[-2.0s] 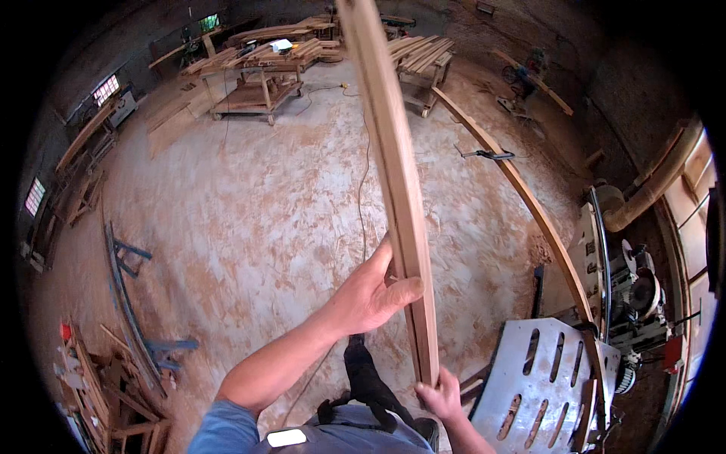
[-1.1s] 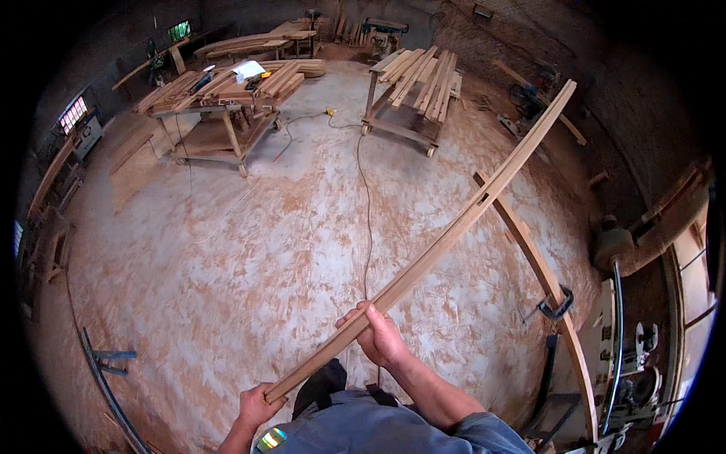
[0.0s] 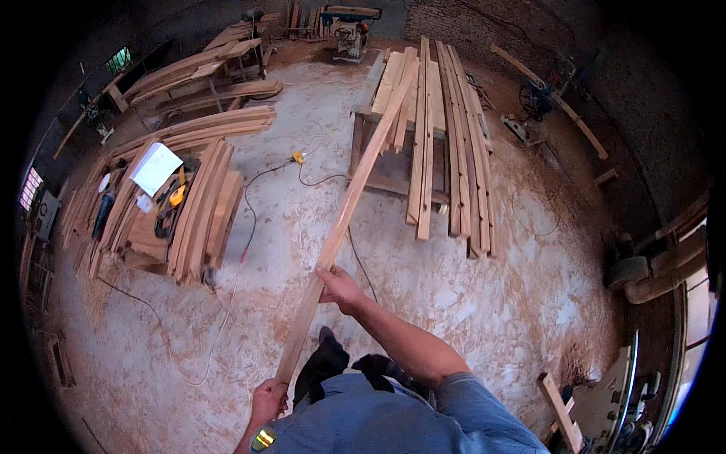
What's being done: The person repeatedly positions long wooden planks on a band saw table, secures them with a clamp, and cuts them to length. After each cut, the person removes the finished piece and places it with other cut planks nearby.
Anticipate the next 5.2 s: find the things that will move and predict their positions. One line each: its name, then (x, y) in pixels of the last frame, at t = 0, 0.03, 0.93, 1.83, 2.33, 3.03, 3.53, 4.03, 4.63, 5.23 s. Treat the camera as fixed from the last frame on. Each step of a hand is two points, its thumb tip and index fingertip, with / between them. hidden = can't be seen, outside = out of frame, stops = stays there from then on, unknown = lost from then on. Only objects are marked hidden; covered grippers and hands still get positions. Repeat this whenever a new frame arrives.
long curved grooved wooden plank: (344, 221) (340, 215) (370, 114) (382, 91) hidden hidden hidden hidden hidden hidden
long curved slotted wooden plank: (394, 108) (394, 108) (394, 108) (399, 91) (404, 192) outside outside outside hidden hidden
left hand: (286, 384)/(287, 393) (283, 373)/(284, 383) (353, 160)/(353, 173) (395, 103)/(397, 114) (425, 150)/(430, 154) (519, 419)/(540, 435) outside outside unknown
right hand: (317, 268)/(316, 272) (317, 257)/(315, 262) (380, 176)/(379, 184) (368, 237)/(373, 244) (366, 303)/(406, 305) outside outside unknown

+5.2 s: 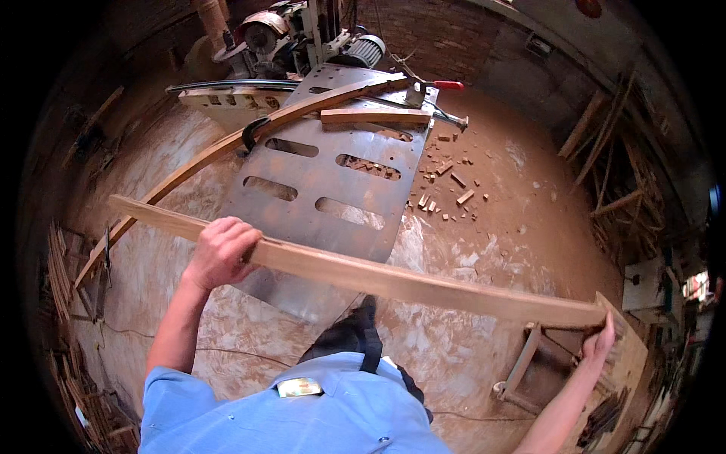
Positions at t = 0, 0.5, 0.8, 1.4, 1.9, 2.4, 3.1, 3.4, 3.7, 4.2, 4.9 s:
long curved slotted wooden plank: (323, 267) (357, 143) (357, 80) (340, 64) (305, 107) (276, 139) (263, 134) (260, 132) (259, 131) (320, 100) (333, 92)
slotted metal sliding saw table with wooden fence and clamp: (329, 176) (329, 176) (329, 176) (329, 176) (329, 176) (329, 176) (329, 176) (329, 176) (329, 176) (329, 176) (352, 147)
left hand: (259, 260)/(257, 235) (269, 170)/(270, 147) (254, 119)/(260, 100) (257, 101)/(256, 89) (274, 123)/(270, 121) (322, 100)/(315, 110) (268, 121)/(262, 132) (263, 123)/(258, 134) (263, 128)/(258, 138) (368, 103)/(356, 83) (369, 105)/(360, 83)
right hand: (610, 311)/(606, 303) (595, 144)/(589, 138) (545, 77)/(537, 75) (473, 51)/(469, 52) (460, 73)/(456, 74) (461, 78)/(463, 80) (428, 81)/(425, 84) (425, 80)/(422, 83) (423, 79)/(419, 82) (417, 81)/(414, 84) (446, 121)/(439, 133)

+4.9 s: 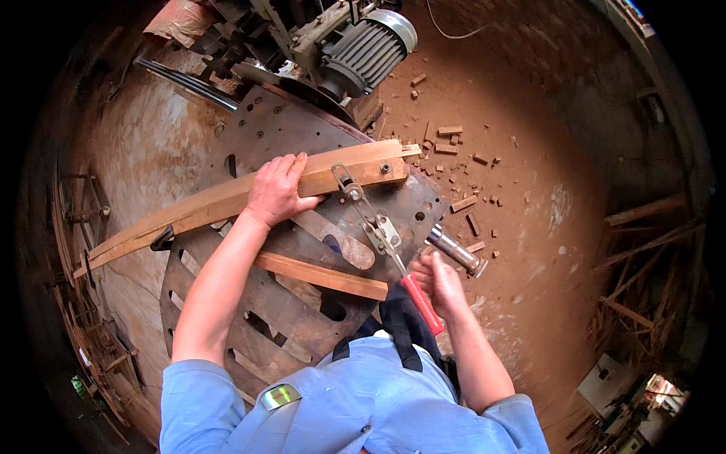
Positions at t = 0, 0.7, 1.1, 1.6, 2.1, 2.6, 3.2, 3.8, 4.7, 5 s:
long curved slotted wooden plank: (250, 186) (254, 185) (250, 185) (247, 186) (247, 187) (248, 189) (252, 169) (212, 214) (106, 248) hidden
slotted metal sliding saw table with wooden fence and clamp: (289, 244) (288, 235) (286, 234) (281, 230) (283, 225) (289, 232) (290, 243) stops
left hand: (314, 198)/(304, 155) (311, 196)/(302, 153) (309, 195)/(301, 154) (304, 191)/(299, 153) (307, 191)/(300, 151) (313, 196)/(303, 152) (292, 172)/(277, 150) (259, 203)/(240, 189) (93, 187)/(105, 187) unknown
right hand: (435, 250)/(419, 258) (393, 247)/(383, 254) (389, 246)/(379, 255) (385, 244)/(375, 253) (391, 241)/(376, 250) (394, 253)/(385, 263) (450, 239)/(447, 233) (343, 260)/(369, 186) (413, 368)/(408, 362) (562, 390)/(637, 163)

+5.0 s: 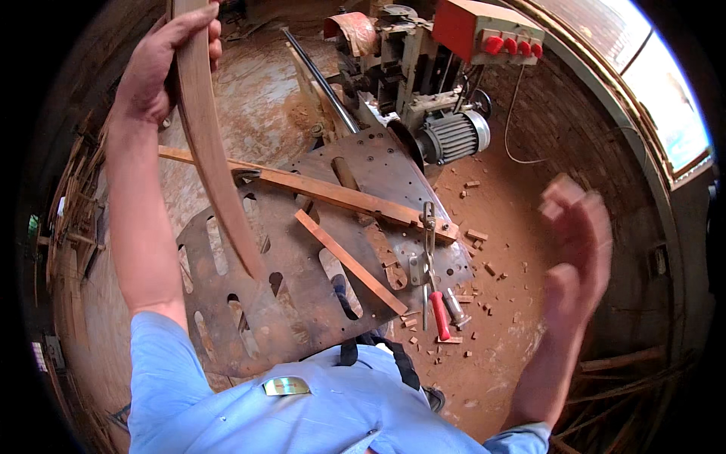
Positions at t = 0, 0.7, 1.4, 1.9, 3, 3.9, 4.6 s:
long curved slotted wooden plank: (193, 62) (418, 186) (395, 200) (411, 209) (292, 174) (280, 170) (340, 181)
left hand: (205, 13)/(225, 5) (354, 178)/(366, 159) (334, 177)/(334, 171) (377, 200)/(377, 189) (373, 224)/(375, 189) (325, 208)/(326, 177) (381, 222)/(390, 192)
right hand: (551, 275)/(574, 204) (617, 285)/(599, 252) (534, 246)/(525, 243) (557, 264)/(560, 274) (522, 245)/(515, 244) (485, 228)/(477, 227) (491, 265)/(482, 264)

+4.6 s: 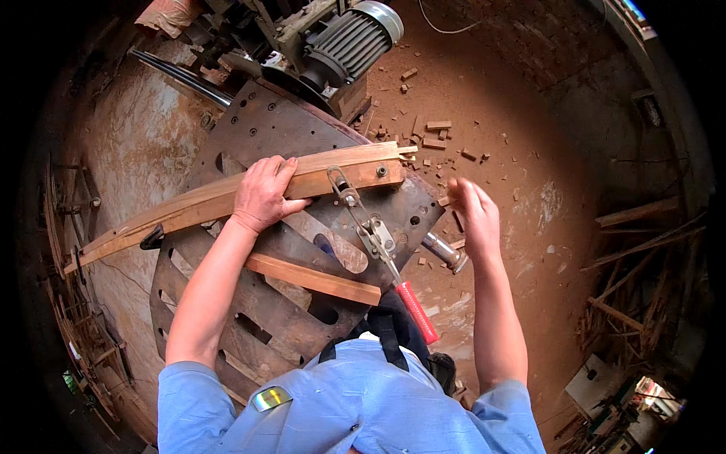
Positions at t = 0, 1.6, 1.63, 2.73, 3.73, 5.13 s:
long curved slotted wooden plank: (233, 187) (236, 186) (236, 186) (231, 186) (198, 223) (132, 414)
slotted metal sliding saw table with wooden fence and clamp: (284, 238) (274, 226) (274, 226) (284, 235) (245, 260) (245, 260)
left hand: (305, 200)/(295, 161) (294, 195)/(292, 159) (294, 195)/(292, 159) (304, 182)/(287, 159) (310, 269)/(306, 266) (205, 441)/(192, 434)
right hand: (464, 188)/(451, 188) (379, 248)/(367, 256) (378, 248)/(367, 255) (397, 262)/(391, 263) (378, 357)/(385, 323) (170, 446)/(158, 423)

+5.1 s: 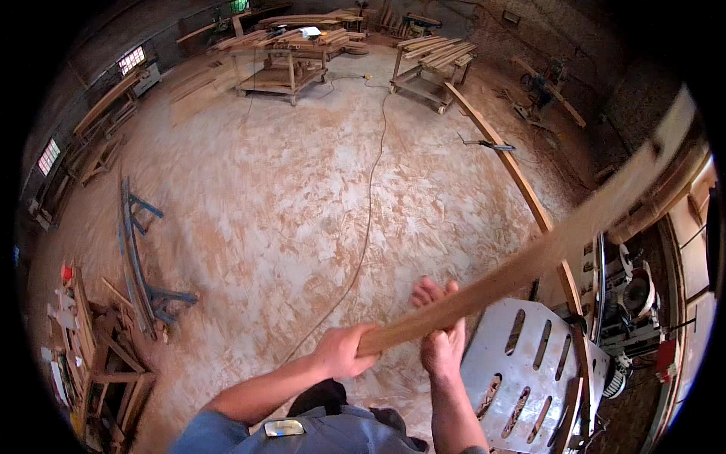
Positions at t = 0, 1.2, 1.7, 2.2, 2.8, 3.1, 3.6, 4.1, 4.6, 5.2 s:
long curved slotted wooden plank: (516, 276) (389, 72) (382, 47) (382, 42) (404, 40) (410, 44) (416, 42) (417, 39) (417, 39) hidden
left hand: (377, 355)/(375, 323) (275, 176)/(267, 175) (317, 97)/(309, 99) (342, 65)/(339, 68) (387, 52)/(389, 56) (395, 57)/(395, 61) (397, 56)/(398, 58) (397, 49)/(397, 51) (419, 47)/(419, 51) (414, 40)/(414, 42)
right hand: (441, 325)/(448, 290) (354, 79)/(352, 87) (358, 57)/(356, 63) (370, 51)/(370, 55) (399, 50)/(400, 56) (404, 56)/(406, 62) (406, 60)/(404, 61) (402, 56)/(400, 57) (389, 50)/(389, 53) (407, 56)/(413, 61)

